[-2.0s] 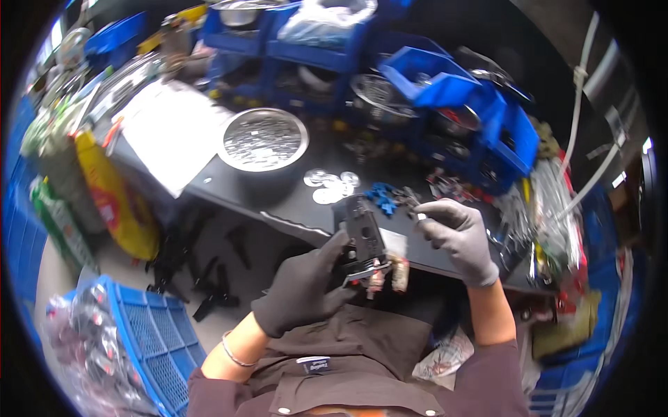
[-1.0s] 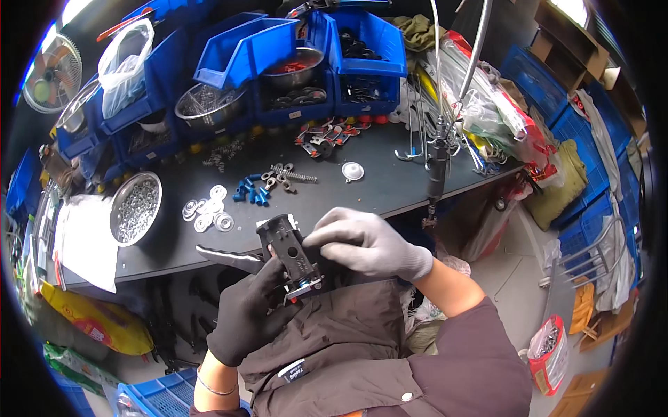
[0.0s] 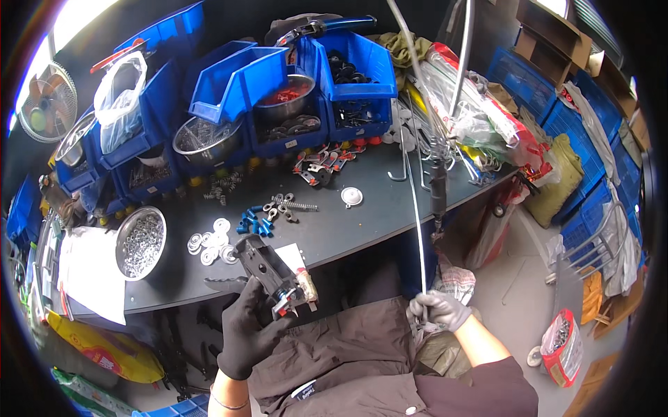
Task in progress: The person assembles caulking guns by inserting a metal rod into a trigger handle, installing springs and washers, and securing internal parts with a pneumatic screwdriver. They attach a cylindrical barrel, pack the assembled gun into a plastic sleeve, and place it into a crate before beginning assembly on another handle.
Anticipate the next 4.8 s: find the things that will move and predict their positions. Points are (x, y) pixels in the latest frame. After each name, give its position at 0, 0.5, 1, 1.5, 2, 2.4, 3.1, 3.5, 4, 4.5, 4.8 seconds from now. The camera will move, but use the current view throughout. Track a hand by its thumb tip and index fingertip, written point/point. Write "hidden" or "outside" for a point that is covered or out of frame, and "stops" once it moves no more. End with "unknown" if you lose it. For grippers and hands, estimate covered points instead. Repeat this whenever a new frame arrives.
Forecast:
black caulking gun trigger handle: (267, 271) (202, 259) (181, 258) (182, 237) (190, 224) (140, 226) (128, 210) (146, 210) (157, 220) (179, 229) (155, 242)
long metal plunger rod: (419, 229) (365, 225) (323, 287) (321, 282) (315, 273) (325, 265) (301, 256) (294, 254) (317, 255) (344, 269) (324, 297)
left hand: (287, 318)/(266, 274) (225, 287)/(218, 260) (224, 290)/(186, 262) (225, 286)/(180, 241) (216, 272)/(186, 229) (191, 279)/(123, 242) (174, 272)/(116, 217) (186, 271)/(145, 219) (201, 273)/(152, 228) (225, 285)/(177, 236) (213, 292)/(149, 248)
right hand: (421, 291)/(417, 308) (415, 287)/(405, 263) (405, 313)/(378, 302) (384, 321)/(364, 305) (364, 301)/(348, 288) (376, 295)/(361, 284) (365, 307)/(352, 294) (354, 299)/(341, 279) (392, 282)/(367, 273) (406, 300)/(385, 286) (391, 337)/(364, 323)

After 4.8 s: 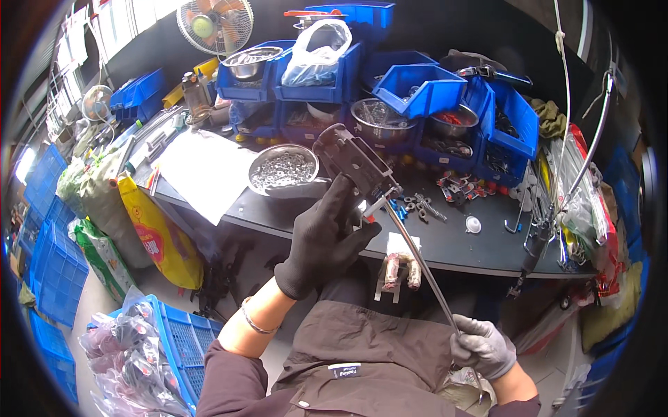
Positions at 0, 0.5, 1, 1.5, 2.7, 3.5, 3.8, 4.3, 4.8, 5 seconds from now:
black caulking gun trigger handle: (355, 164) (372, 165) (370, 149) (364, 130) (412, 148) (378, 156) (317, 152) (278, 149) (307, 165) (319, 174)
long metal plunger rod: (433, 284) (442, 280) (443, 257) (403, 244) (415, 276) (394, 292) (361, 283) (365, 250) (389, 229) (387, 259)
left hand: (372, 227)/(350, 164) (370, 228)/(363, 163) (371, 209)/(363, 147) (357, 185)/(361, 127) (386, 203)/(416, 148) (360, 221)/(385, 160) (312, 210)/(316, 158) (286, 205)/(264, 151) (327, 205)/(308, 181) (329, 216)/(318, 179)
right hand: (461, 341)/(450, 319) (470, 339)/(457, 318) (455, 303)/(453, 280) (414, 300)/(405, 275) (433, 152)/(421, 159) (404, 162)/(390, 158) (364, 293)/(376, 250) (391, 293)/(379, 270) (420, 260)/(413, 237) (407, 282)/(392, 273)

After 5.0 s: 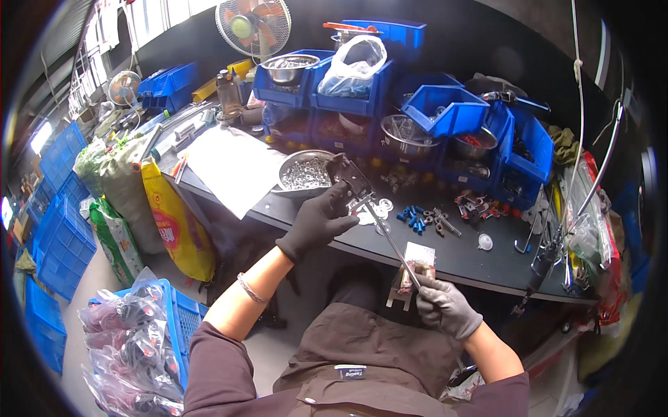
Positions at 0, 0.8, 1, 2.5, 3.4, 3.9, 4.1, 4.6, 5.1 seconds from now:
black caulking gun trigger handle: (351, 179) (307, 213) (289, 266) (309, 314) (307, 313) (289, 292) (288, 291) (289, 292) (337, 277)
long metal plunger rod: (405, 266) (405, 284) (385, 323) (384, 351) (441, 370) (383, 368) (387, 370) (358, 375) (485, 283)
left hand: (357, 219)/(349, 185) (318, 243)/(312, 217) (300, 289)/(296, 270) (319, 323)/(317, 314) (316, 317)/(311, 308) (302, 304)/(299, 290) (301, 308)/(297, 291) (298, 313)/(293, 289) (336, 296)/(338, 278)
right hand: (422, 289)/(408, 279) (448, 316)/(450, 298) (468, 359)/(464, 343) (455, 386)/(446, 373) (519, 406)/(511, 407) (480, 402)/(473, 405) (483, 404)/(482, 407) outside/(451, 413) (500, 362)/(499, 343)

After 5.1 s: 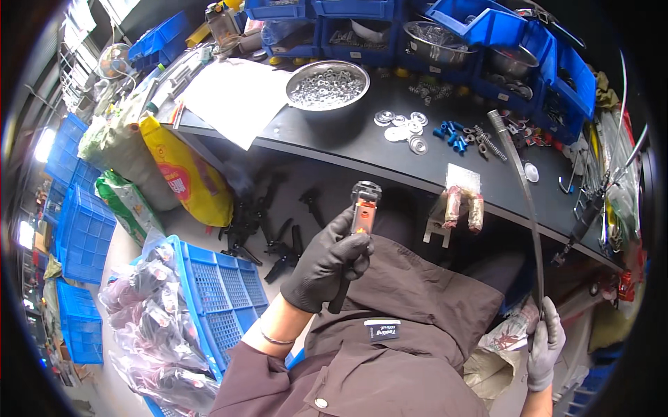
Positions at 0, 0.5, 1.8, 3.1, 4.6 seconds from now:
black caulking gun trigger handle: (364, 208) (370, 202) (369, 183) (432, 159) (430, 255)
long metal plunger rod: (533, 224) (456, 271) (454, 275) (481, 275) (431, 254)
left hand: (364, 234)/(366, 209) (376, 239)/(374, 203) (382, 234)/(359, 186) (420, 231)/(417, 172) (420, 289)/(419, 279)
right hand: (540, 324)/(542, 300) (521, 341)/(514, 326) (507, 347)/(503, 329) (494, 307)/(477, 294) (447, 274)/(472, 235)

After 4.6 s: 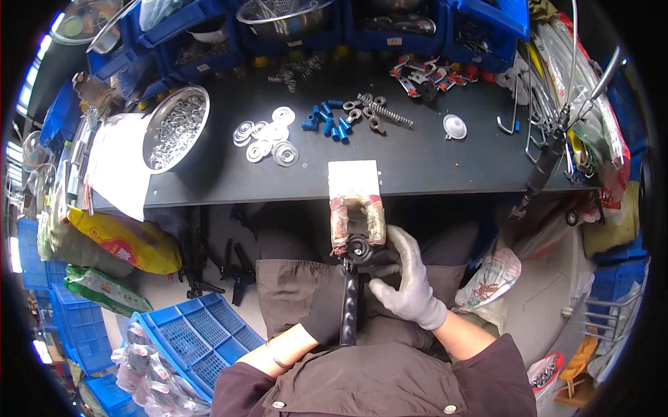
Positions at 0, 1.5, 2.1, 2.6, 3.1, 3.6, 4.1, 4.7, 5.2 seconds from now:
black caulking gun trigger handle: (358, 253) (359, 235) (352, 223) (358, 236) (358, 243) (363, 242) (357, 227) stops
long metal plunger rod: (358, 251) (359, 235) (353, 222) (358, 236) (356, 242) (361, 241) (359, 229) (362, 229) (358, 233)
long steel coil spring: (392, 115) (392, 115) (392, 115) (392, 115) (392, 115) (392, 115) (392, 115) (392, 115) (378, 111)
left hand: (358, 293)/(354, 281) (359, 285)/(355, 271) (362, 272)/(359, 264) (354, 279)/(345, 261) (365, 280)/(359, 275) (366, 280)/(365, 278) (364, 286)/(369, 286) (359, 283)/(366, 286) (358, 288)/(366, 290)
right hand: (373, 282)/(391, 229) (355, 252)/(379, 199) (355, 238)/(375, 201) (352, 259)/(348, 248) (342, 250)/(338, 236) (371, 249)/(369, 228) (329, 242)/(352, 203) (326, 235)/(353, 209) (384, 142)/(390, 119)

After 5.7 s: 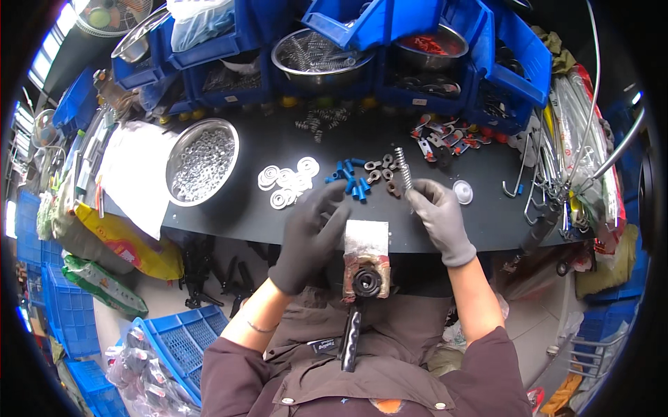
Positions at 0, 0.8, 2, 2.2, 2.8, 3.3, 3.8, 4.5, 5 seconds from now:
long steel coil spring: (404, 172) (366, 285) (344, 280) (343, 285) (353, 282) (353, 281) (355, 285) hidden hidden
long steel coil spring: (402, 167) (400, 180) stops
left hand: (348, 210)/(348, 191) (359, 296)/(371, 274) (335, 283)/(346, 270) (336, 281)/(342, 271) (348, 290)/(355, 269) (353, 283)/(362, 266) (361, 287)/(368, 266) (324, 224)/(321, 203) (372, 128)/(369, 118)
right hand: (409, 194)/(407, 190) (407, 190)/(418, 173) (485, 296)/(484, 292) (480, 304)/(480, 301) (419, 304)/(419, 303) (420, 324)/(422, 323) (474, 325)/(476, 319) (422, 211)/(422, 201) (412, 220)/(417, 214)

